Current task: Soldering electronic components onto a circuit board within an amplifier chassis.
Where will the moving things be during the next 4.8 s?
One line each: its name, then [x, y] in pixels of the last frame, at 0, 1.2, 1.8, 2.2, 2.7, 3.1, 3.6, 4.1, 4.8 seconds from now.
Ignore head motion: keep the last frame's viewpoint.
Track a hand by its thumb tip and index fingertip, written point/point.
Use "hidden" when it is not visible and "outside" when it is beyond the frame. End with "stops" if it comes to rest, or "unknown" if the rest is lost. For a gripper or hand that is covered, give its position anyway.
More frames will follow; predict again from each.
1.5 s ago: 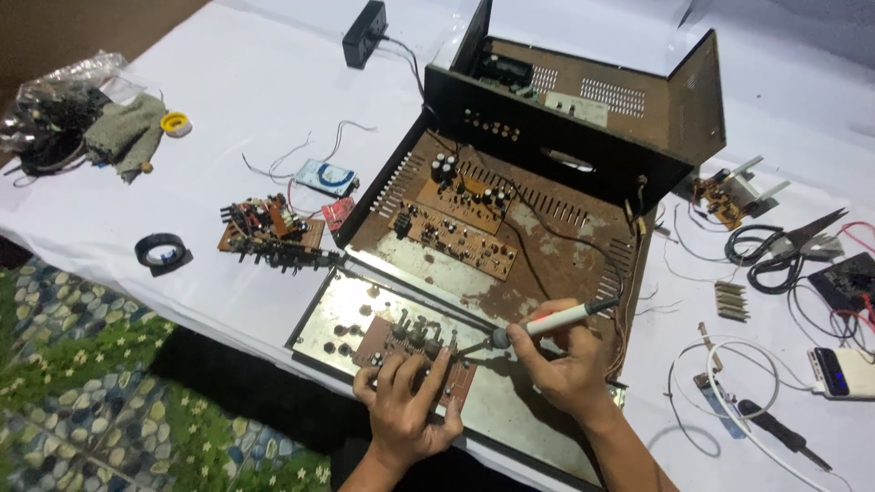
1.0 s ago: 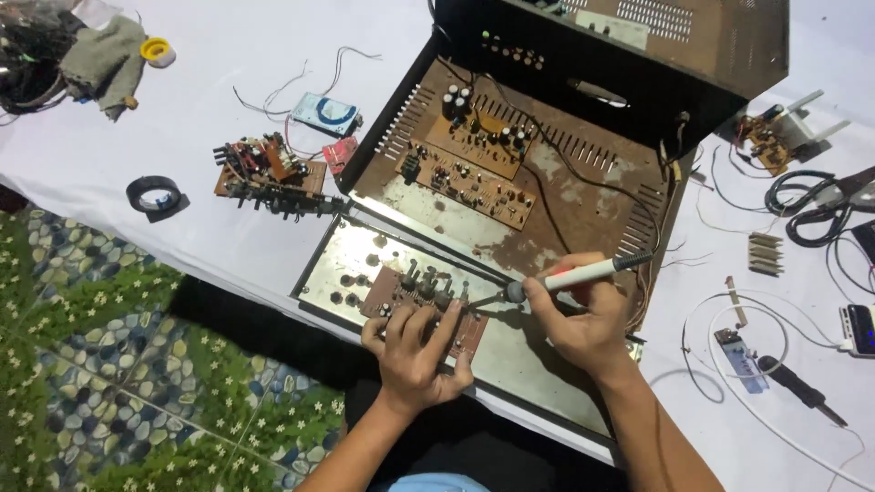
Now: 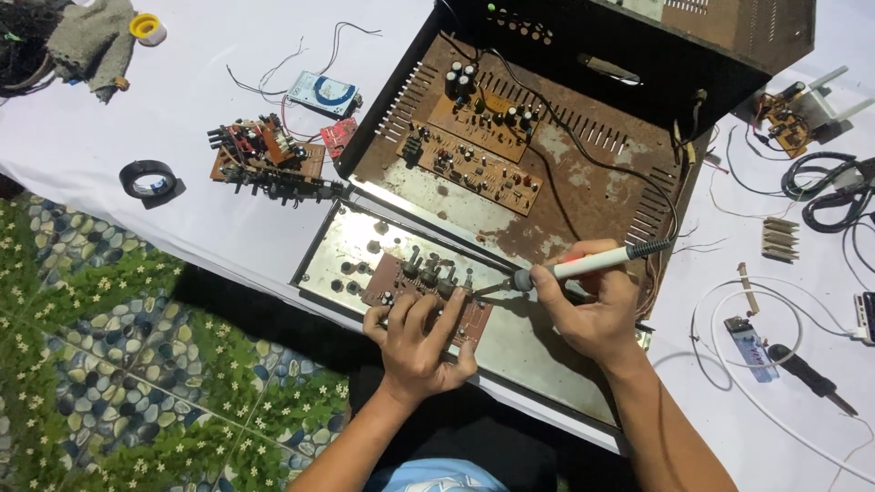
right hand: [539, 269]/[560, 263] [559, 261]/[581, 259] [551, 265]/[573, 259] [553, 264]/[574, 259] [551, 263]/[574, 256] [549, 262]/[571, 259] [547, 263]/[571, 258] [546, 263]/[569, 260] [554, 262]/[575, 258]

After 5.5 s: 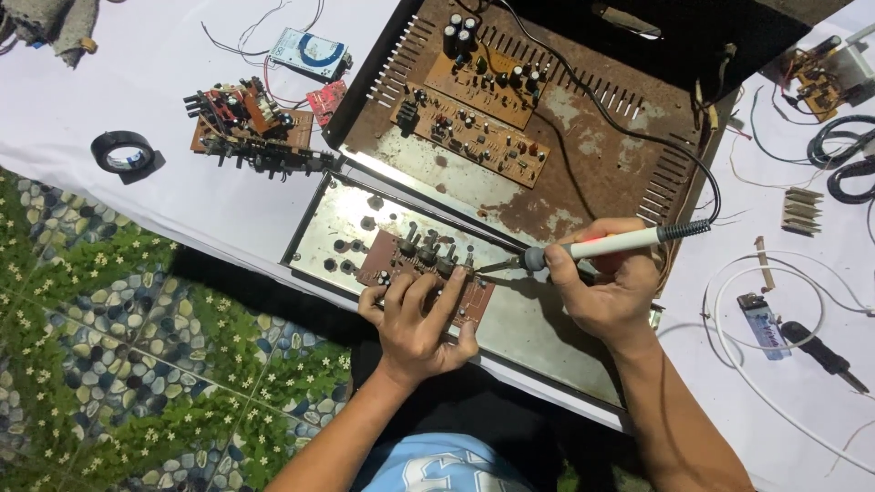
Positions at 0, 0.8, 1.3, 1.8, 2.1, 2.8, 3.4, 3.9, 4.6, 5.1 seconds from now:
right hand: [552, 246]/[576, 242] [550, 250]/[575, 243] [546, 250]/[572, 243] [550, 251]/[576, 243] [546, 250]/[574, 242] [541, 250]/[569, 243] stops

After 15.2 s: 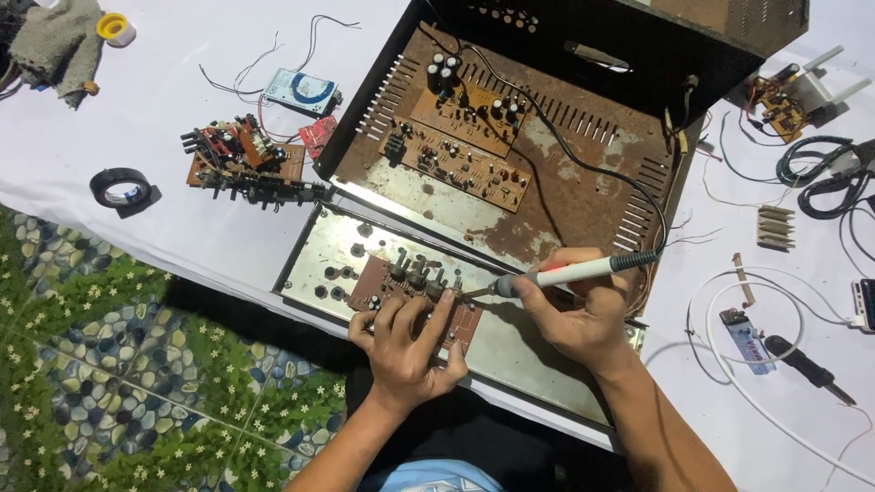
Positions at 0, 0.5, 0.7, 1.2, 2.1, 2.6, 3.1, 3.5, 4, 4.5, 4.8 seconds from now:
left hand: [454, 340]/[449, 293] [454, 339]/[449, 292] [451, 339]/[450, 294] [461, 351]/[453, 298] [458, 344]/[429, 285] [457, 342]/[431, 281] [424, 379]/[408, 337] [361, 371]/[359, 380] [372, 372]/[356, 363] [392, 387]/[380, 354] [448, 342]/[438, 292]
right hand: [519, 281]/[540, 273] [519, 283]/[542, 271] [519, 282]/[538, 275] [522, 274]/[548, 269] [551, 263]/[571, 259] [546, 263]/[568, 256] [564, 239]/[586, 234] [610, 223]/[622, 214] [568, 240]/[577, 230] [594, 233]/[605, 226] [604, 227]/[614, 224]

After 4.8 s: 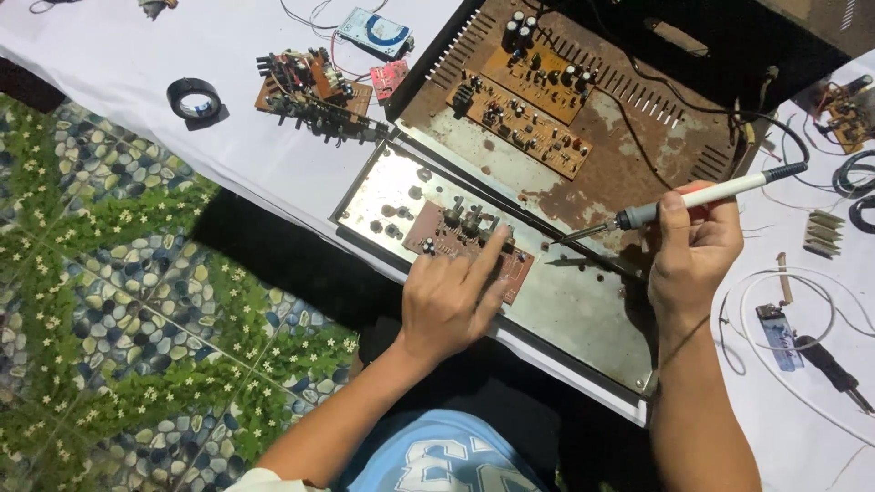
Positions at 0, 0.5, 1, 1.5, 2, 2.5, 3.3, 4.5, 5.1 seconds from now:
left hand: [506, 282]/[503, 232] [522, 286]/[511, 240] [515, 288]/[507, 247] [514, 282]/[507, 244] [510, 280]/[505, 249] [514, 279]/[508, 249] [509, 274]/[514, 248] [483, 261]/[492, 238] [440, 211]/[427, 198]
right hand: [671, 196]/[682, 195] [663, 196]/[674, 194] [660, 198]/[671, 195] [650, 199]/[665, 196] [622, 212]/[634, 207] [606, 214]/[617, 209] [604, 217]/[614, 211] [641, 200]/[643, 201] [660, 196]/[663, 200]

